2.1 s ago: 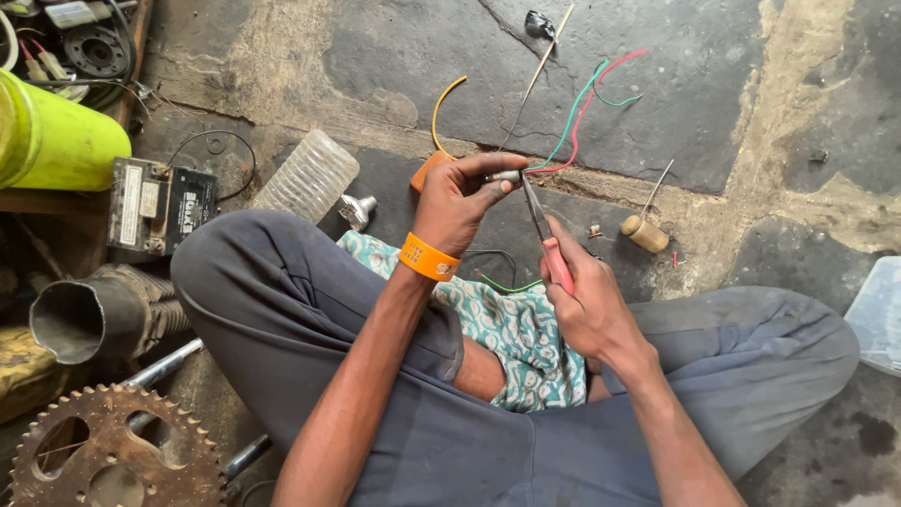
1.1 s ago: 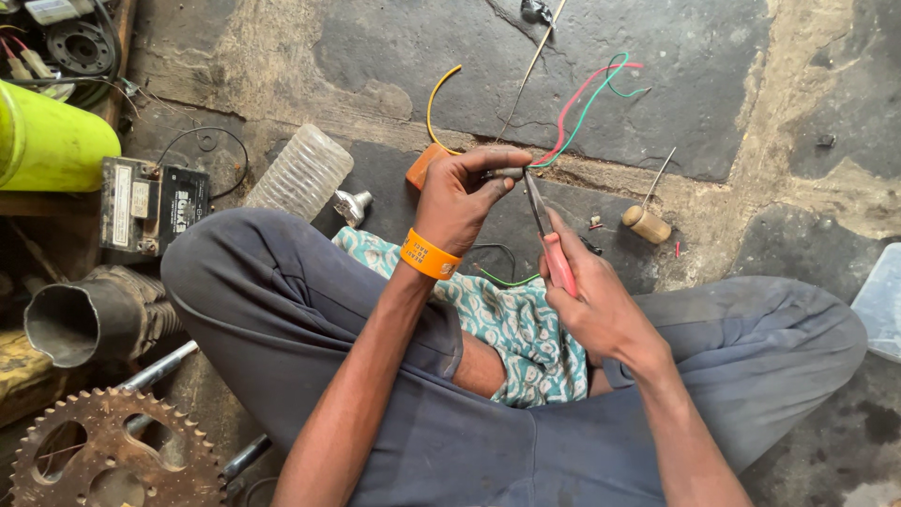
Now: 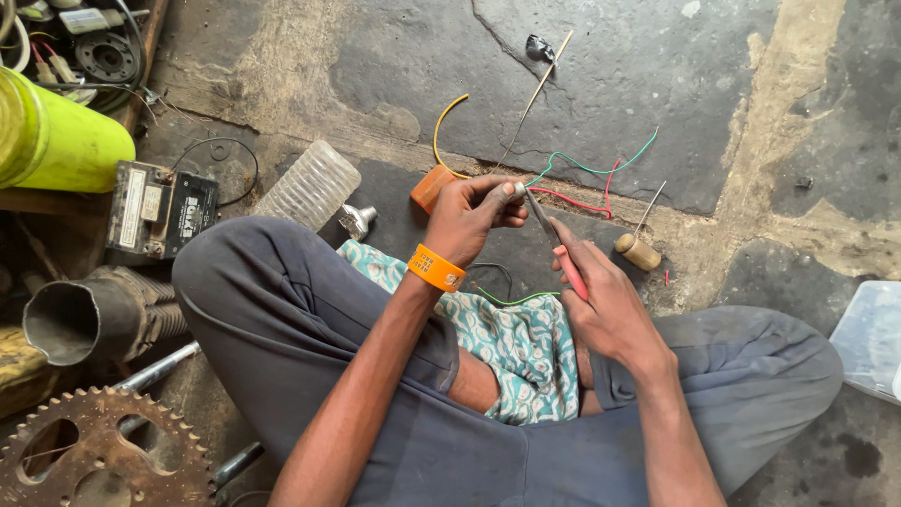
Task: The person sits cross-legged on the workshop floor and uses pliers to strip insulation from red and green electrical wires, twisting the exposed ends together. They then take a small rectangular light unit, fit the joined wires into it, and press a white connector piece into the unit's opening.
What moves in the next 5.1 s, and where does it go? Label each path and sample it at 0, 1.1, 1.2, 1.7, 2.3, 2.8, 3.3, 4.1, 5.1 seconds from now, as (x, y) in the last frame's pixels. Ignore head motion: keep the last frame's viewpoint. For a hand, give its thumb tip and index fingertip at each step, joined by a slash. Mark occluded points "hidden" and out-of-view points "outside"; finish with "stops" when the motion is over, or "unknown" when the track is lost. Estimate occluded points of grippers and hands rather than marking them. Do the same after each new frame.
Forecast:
red-handled needle-nose pliers: (558, 246) (529, 263) (529, 266) (525, 264) (530, 270) (534, 265) (545, 250) (558, 243) (547, 248)
bulb socket with red and green wires: (524, 187) (498, 198) (497, 201) (494, 199) (499, 203) (501, 201) (508, 187) (521, 181) (513, 185)
left hand: (509, 184)/(525, 185) (494, 209)/(498, 190) (494, 211)/(497, 190) (492, 213)/(493, 189) (498, 216)/(496, 194) (497, 216)/(498, 192) (505, 200)/(501, 180) (507, 167)/(513, 183) (502, 181)/(504, 184)
right hand: (570, 290)/(555, 214) (546, 317)/(523, 241) (547, 320)/(526, 240) (544, 318)/(521, 244) (548, 319)/(524, 258) (547, 315)/(529, 236) (558, 302)/(541, 220) (577, 296)/(558, 216) (561, 299)/(544, 216)

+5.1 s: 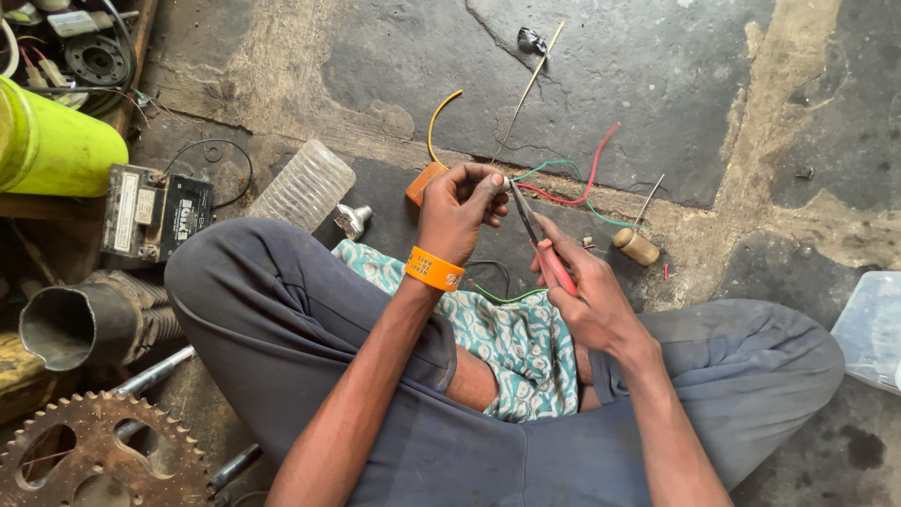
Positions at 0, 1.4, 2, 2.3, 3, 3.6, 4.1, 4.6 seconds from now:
left hand: (497, 178)/(499, 181) (502, 175)/(505, 162) (505, 175)/(509, 159) (506, 177)/(511, 160) (505, 192)/(509, 171) (484, 172)/(500, 172) (485, 170)/(500, 183) (489, 172)/(501, 161)
right hand: (554, 291)/(538, 211) (550, 272)/(539, 206) (563, 279)/(546, 201) (561, 280)/(545, 202) (559, 287)/(545, 213) (560, 283)/(536, 205) (563, 283)/(539, 211) (541, 263)/(533, 202)

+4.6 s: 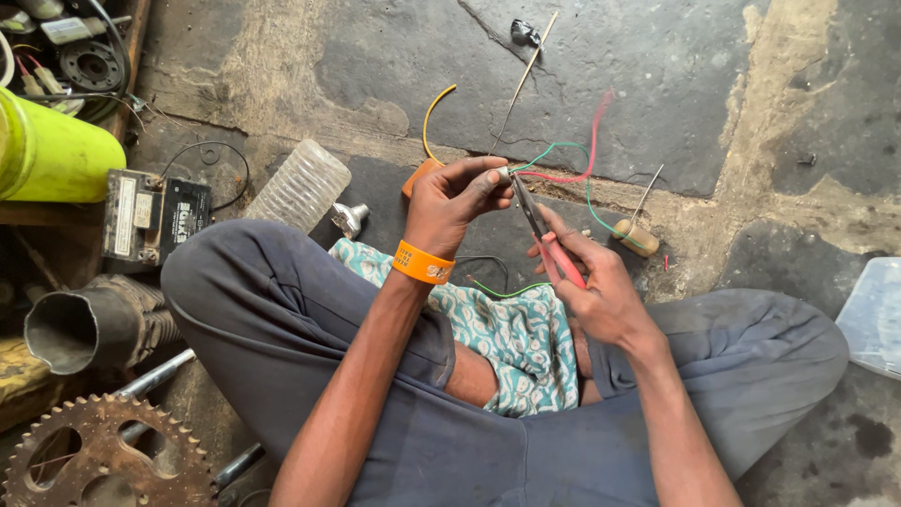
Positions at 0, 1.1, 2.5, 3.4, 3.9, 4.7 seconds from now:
red-handled needle-nose pliers: (543, 235) (531, 248) (528, 254) (515, 248) (525, 240) (533, 226)
bulb socket with red and green wires: (508, 173) (501, 185) (509, 193) (517, 197) (488, 163) (496, 175)
left hand: (491, 175)/(504, 163) (494, 191)/(501, 172) (489, 177)/(510, 189) (498, 187)/(515, 188) (476, 161)/(488, 155) (487, 174)/(496, 168)
right hand: (546, 268)/(538, 204) (544, 301)/(530, 219) (520, 266)/(521, 220) (514, 266)/(534, 230) (536, 270)/(520, 227) (534, 253)/(531, 208)

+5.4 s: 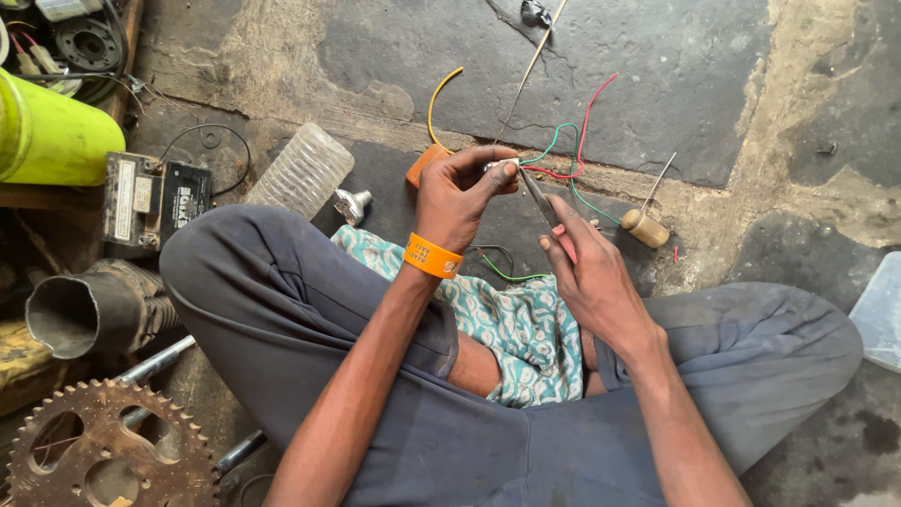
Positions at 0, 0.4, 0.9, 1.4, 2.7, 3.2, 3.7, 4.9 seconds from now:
red-handled needle-nose pliers: (555, 223) (555, 219) (553, 216) (545, 221) (547, 246) (559, 247) stops
bulb socket with red and green wires: (515, 165) (516, 158) (514, 160) (543, 159) (554, 196) (563, 252) (561, 248) (585, 243)
left hand: (509, 168)/(516, 155) (502, 155)/(513, 151) (502, 156)/(511, 163) (537, 159)/(544, 153) (548, 195)/(548, 183) (529, 250)/(533, 246) (535, 238)/(533, 229) (568, 265)/(582, 240)
right hand: (544, 240)/(551, 192) (544, 235)/(550, 191) (550, 237)/(553, 186) (564, 231)/(564, 187) (559, 251)/(554, 208) (689, 188)/(662, 174) (802, 186)/(748, 186) (659, 196)/(632, 184)

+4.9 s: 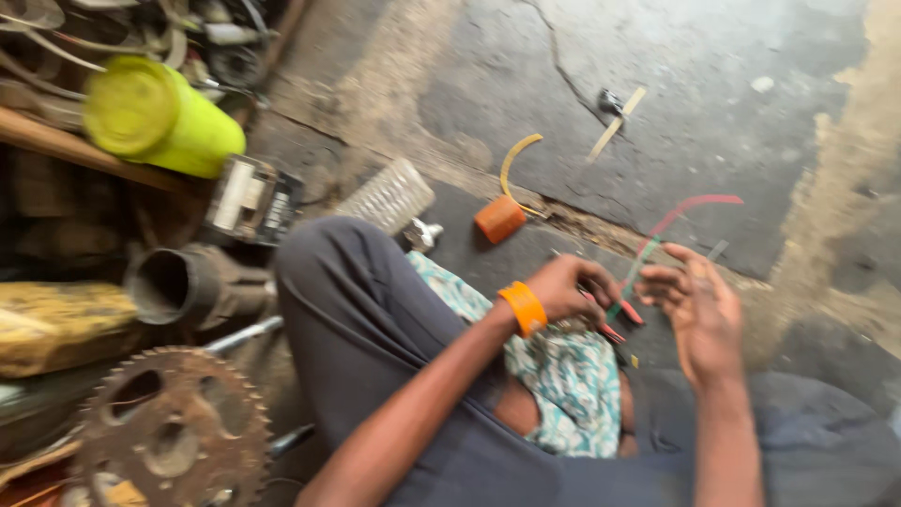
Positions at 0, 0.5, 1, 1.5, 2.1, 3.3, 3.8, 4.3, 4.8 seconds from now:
bulb socket with red and green wires: (617, 301) (629, 310) (638, 325) (602, 309) (543, 283) (599, 251) (610, 269) (593, 278) (633, 278)
orange rectangular light lens: (500, 218) (500, 218) (500, 218) (500, 218) (500, 218) (500, 218) (500, 218) (500, 218) (543, 239)
left hand: (597, 320)/(613, 298) (615, 322)/(635, 296) (614, 335)/(631, 326) (587, 252)/(580, 274) (519, 249)/(512, 228) (560, 259)/(554, 246) (569, 277)/(569, 262) (559, 291)/(564, 276) (505, 218)/(499, 193)
right hand: (698, 270)/(672, 254) (702, 265)/(671, 263) (766, 272)/(736, 251) (724, 272)/(709, 262) (688, 269)/(688, 250) (680, 280)/(693, 259) (752, 275)/(828, 269) (612, 288)/(611, 273) (629, 291)/(628, 275)

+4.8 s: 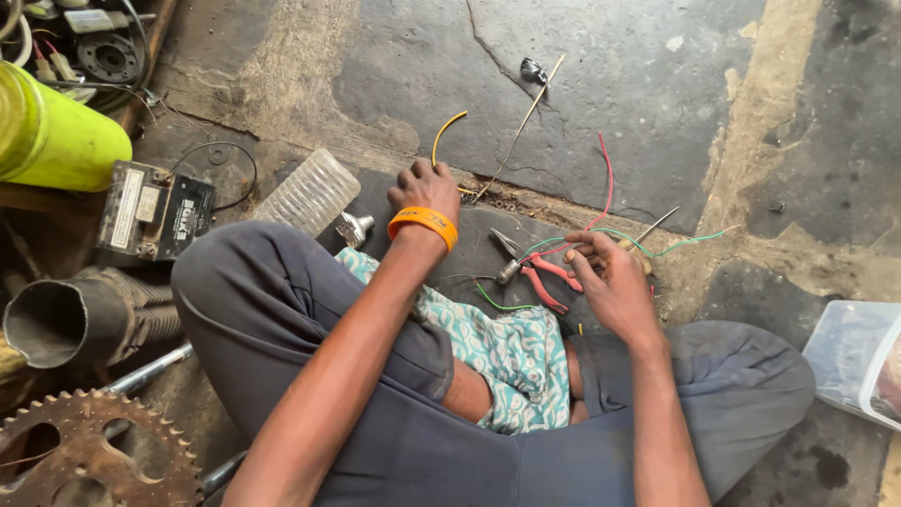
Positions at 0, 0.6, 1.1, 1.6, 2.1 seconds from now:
orange rectangular light lens: (477, 215) (534, 235) (512, 271) (514, 262) (523, 316)
teal and white patterned cloth: (504, 349) (504, 349) (504, 349) (504, 349) (519, 361)
left hand: (444, 197)/(435, 171) (514, 231)/(562, 203) (531, 268)/(524, 256) (533, 253)/(526, 241) (544, 281)/(542, 295)
right hand: (570, 256)/(569, 241) (539, 341)/(546, 337) (546, 330)/(563, 319) (545, 365)/(571, 365) (544, 334)/(546, 345)

